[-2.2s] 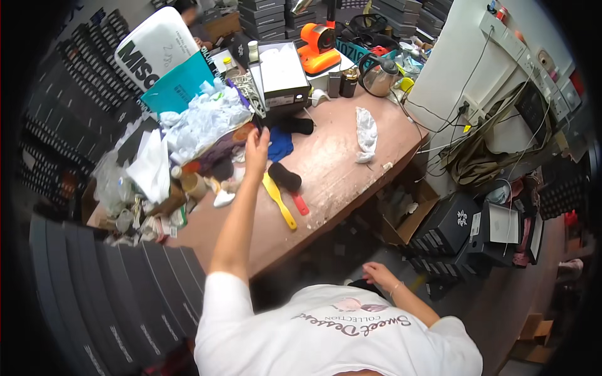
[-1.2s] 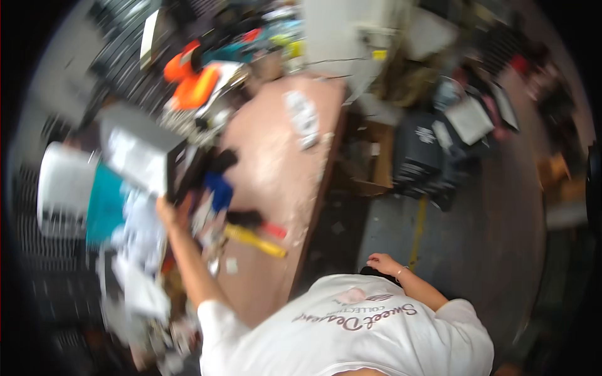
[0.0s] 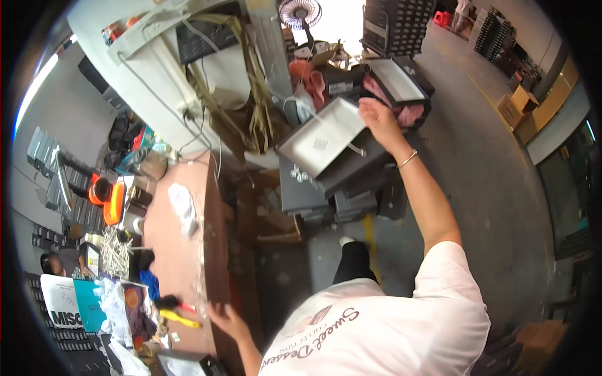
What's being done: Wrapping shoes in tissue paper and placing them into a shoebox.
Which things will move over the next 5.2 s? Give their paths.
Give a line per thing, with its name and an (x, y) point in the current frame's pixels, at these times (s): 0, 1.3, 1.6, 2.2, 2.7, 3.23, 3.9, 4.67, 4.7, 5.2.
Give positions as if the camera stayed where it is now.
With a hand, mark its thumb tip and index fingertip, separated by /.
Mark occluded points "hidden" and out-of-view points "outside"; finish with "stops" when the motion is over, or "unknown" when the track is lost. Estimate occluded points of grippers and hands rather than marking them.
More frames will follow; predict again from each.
silver strappy sandal: hidden (381, 8) (289, 83) (209, 365) (184, 372) (168, 360) (167, 356) (170, 354) (172, 355) (190, 375)
silver strappy sandal: hidden (379, 26) (274, 100) (229, 338) (189, 341) (174, 333) (164, 328) stops
left hand: (227, 308)/(209, 303) (322, 277)/(307, 273) (274, 290)/(248, 286) (225, 367)/(218, 357) (192, 369)/(188, 364) (176, 364)/(172, 355) (167, 356)/(166, 350) (185, 356)/(184, 354) (184, 356)/(184, 354) (182, 369)/(181, 368)
right hand: (360, 111)/(360, 104) (391, 18)/(390, 19) (301, 91)/(302, 89) (190, 343)/(198, 357) (182, 351)/(188, 352) (165, 342)/(170, 345) (164, 345)/(157, 338) (162, 329)/(163, 334) (162, 330)/(163, 335) (188, 356)/(194, 356)

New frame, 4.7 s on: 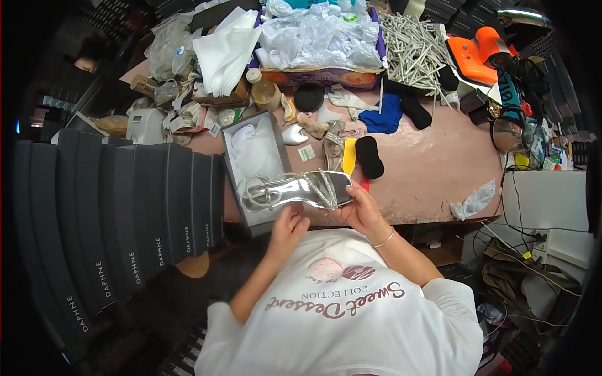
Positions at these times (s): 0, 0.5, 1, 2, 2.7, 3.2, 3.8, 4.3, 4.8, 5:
open gray shoebox: (258, 169) (258, 169) (258, 169) (258, 169) (258, 169) (279, 164) stops
silver strappy sandal: (296, 191) (220, 209) (211, 103) (195, 158) (188, 257) (191, 249) (187, 223) (190, 206) (204, 208) (208, 195)
black oval sponge: (370, 157) (370, 157) (363, 129) (293, 165) (362, 143) stops
translucent white wrapping sheet: (259, 158) (259, 158) (259, 158) (259, 158) (259, 158) (270, 161) (307, 164) (318, 139) stops
white paper wad: hidden hidden hidden hidden hidden hidden (285, 182) (296, 171) (303, 166) (281, 181)
left hand: (306, 220)/(304, 209) (273, 204)/(268, 192) (267, 150)/(265, 142) (259, 155)/(268, 154) (271, 220)/(277, 216) (257, 222)/(260, 222) (269, 211)/(276, 203) (270, 204)/(279, 201) (262, 182)/(286, 179) (268, 180)/(294, 175)
right hand: (346, 186)/(332, 176) (299, 211)/(297, 211) (360, 138)/(366, 121) (300, 172)/(293, 160) (294, 219)/(266, 203) (278, 181)/(279, 180) (339, 175)/(329, 166) (300, 185)/(291, 169) (303, 165)/(303, 151) (286, 185)/(282, 166)

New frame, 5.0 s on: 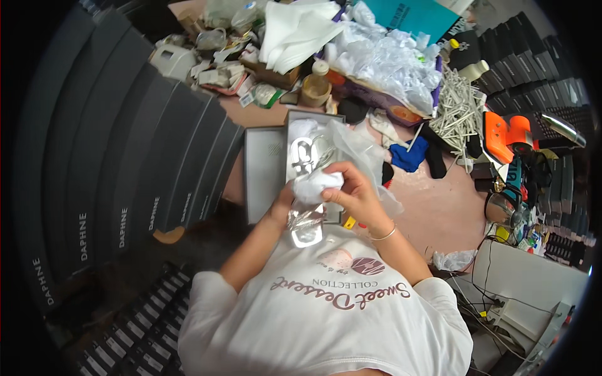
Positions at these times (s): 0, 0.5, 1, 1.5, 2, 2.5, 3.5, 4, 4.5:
silver strappy sandal: (305, 197) (298, 171) (286, 171) (302, 170) (329, 150) stops
white paper wad: (317, 186) (393, 88) hidden hidden hidden hidden hidden hidden hidden
small white paper wad: (303, 129) (303, 129) (303, 129) (322, 83) (367, 44) hidden hidden hidden hidden
thin translucent plastic bag: hidden hidden hidden (380, 59) (374, 49) (367, 126) (386, 123) (395, 107) (339, 117)
left hand: (298, 179)/(321, 181) (299, 181)/(308, 178) (280, 188)/(292, 181) (292, 185)/(296, 182) (306, 183)/(296, 164) (359, 127)/(359, 115) (356, 132)/(337, 101) (370, 111)/(376, 111) (307, 134)/(306, 128)
right hand: (325, 194)/(325, 173) (401, 88)/(402, 82) (352, 85)/(350, 75) (316, 110)/(318, 84) (359, 63)/(359, 48) (382, 93)/(385, 86) (384, 61)/(386, 57) (411, 44)/(417, 43) (360, 110)/(358, 94)

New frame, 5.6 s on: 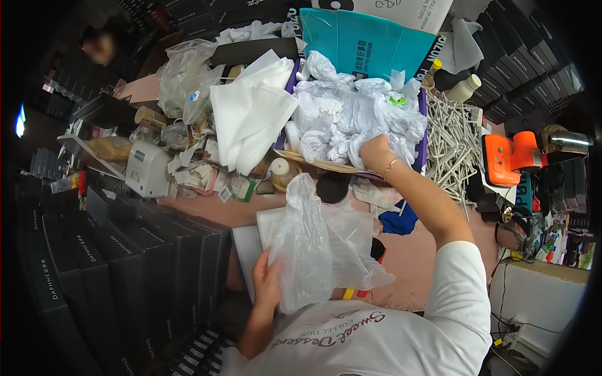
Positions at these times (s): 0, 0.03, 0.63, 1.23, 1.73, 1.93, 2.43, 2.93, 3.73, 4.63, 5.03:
thin translucent plastic bag: (303, 244) (303, 244) (306, 245) (280, 245) (310, 302) (306, 319) (326, 316) (286, 239) (317, 267) (323, 316) (331, 292)
crumpled white plastic wrap: (362, 122) (361, 121) (338, 112) (346, 177) (315, 266) (341, 291) (441, 218) (321, 144) (374, 180) stops
left hand: (279, 261)/(276, 248) (279, 260)/(276, 246) (285, 264)/(284, 249) (256, 257)/(243, 236) (320, 289)/(324, 279) (320, 305)/(324, 294) (317, 336)/(305, 332) (263, 250)/(266, 246) (311, 299)/(296, 289) (301, 296)/(308, 291) (303, 313)/(303, 296)
right hand: (368, 154)/(369, 152) (365, 156)/(366, 154) (322, 144)/(315, 138) (359, 140)/(347, 131) (327, 263)/(320, 246) (308, 294)/(301, 285) (419, 229)/(407, 231) (324, 153)/(324, 127) (324, 279)/(326, 277) (370, 345)/(370, 309) (356, 278)/(345, 268)

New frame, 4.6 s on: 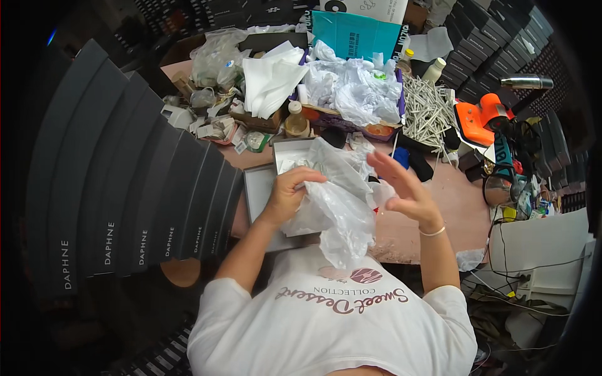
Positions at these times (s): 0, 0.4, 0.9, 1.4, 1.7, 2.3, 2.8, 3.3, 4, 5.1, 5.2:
thin translucent plastic bag: (334, 209) (339, 197) (346, 198) (343, 222) (334, 200) (334, 215) (335, 210) (340, 224) (331, 227) (351, 235) (355, 236)
white tissue scrap: (382, 192) (382, 192) (382, 192) (382, 192) (382, 192) (382, 192) (382, 192) (382, 192) (382, 192) (444, 249) (424, 244)
crumpled clear plastic bag: (470, 258) (470, 258) (470, 258) (470, 258) (470, 258) (470, 258) (470, 258) (470, 258) (470, 258) (470, 255) (453, 240)
left hand: (313, 187)/(320, 176) (312, 226)/(311, 214) (335, 207)/(335, 193) (300, 179)/(329, 174) (341, 201)/(342, 189) (330, 215)/(336, 197) (333, 215)/(338, 205) (325, 230)/(334, 209) (320, 227)/(331, 221) (348, 235)/(351, 226) (351, 237)/(354, 228)
right hand: (384, 204)/(375, 163) (359, 173)/(349, 169) (355, 191)/(352, 186) (347, 193)/(333, 191) (350, 188)/(353, 181) (345, 225)/(340, 198) (353, 213)/(347, 194) (352, 234)/(349, 218) (334, 224)/(332, 206) (440, 257)/(445, 256) (423, 253)/(431, 247)

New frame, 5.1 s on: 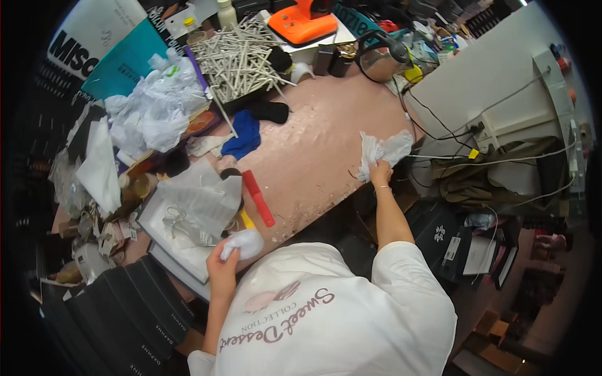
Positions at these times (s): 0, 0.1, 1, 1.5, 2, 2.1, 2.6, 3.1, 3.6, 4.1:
silver strappy sandal: (191, 228) (191, 228) (191, 228) (189, 241) (202, 265) (199, 267) (198, 270) (208, 263) (198, 271) (212, 274)
thin translucent plastic bag: (243, 245) (246, 243) (247, 254) (246, 236) (236, 254) (233, 253) (223, 266) (212, 278) (203, 289) (221, 297)
white tissue scrap: (368, 155) (339, 170) hidden hidden hidden hidden hidden hidden hidden hidden
crumpled clear plastic bag: (395, 147) (362, 150) (259, 214) stops
left hand: (239, 249)/(236, 238) (242, 250)/(239, 238) (226, 257)/(207, 237) (189, 245)/(185, 230) (208, 277)/(202, 243) (203, 278)/(200, 243) (208, 274)/(202, 244) (215, 271)/(205, 243) (189, 270)/(203, 249) (205, 270)/(220, 260)
right hand: (369, 165)/(374, 161) (347, 179)/(349, 168) (253, 260)/(237, 246) (249, 237)/(245, 232) (243, 242)/(231, 242) (225, 238)/(215, 238) (207, 260)/(196, 259) unknown

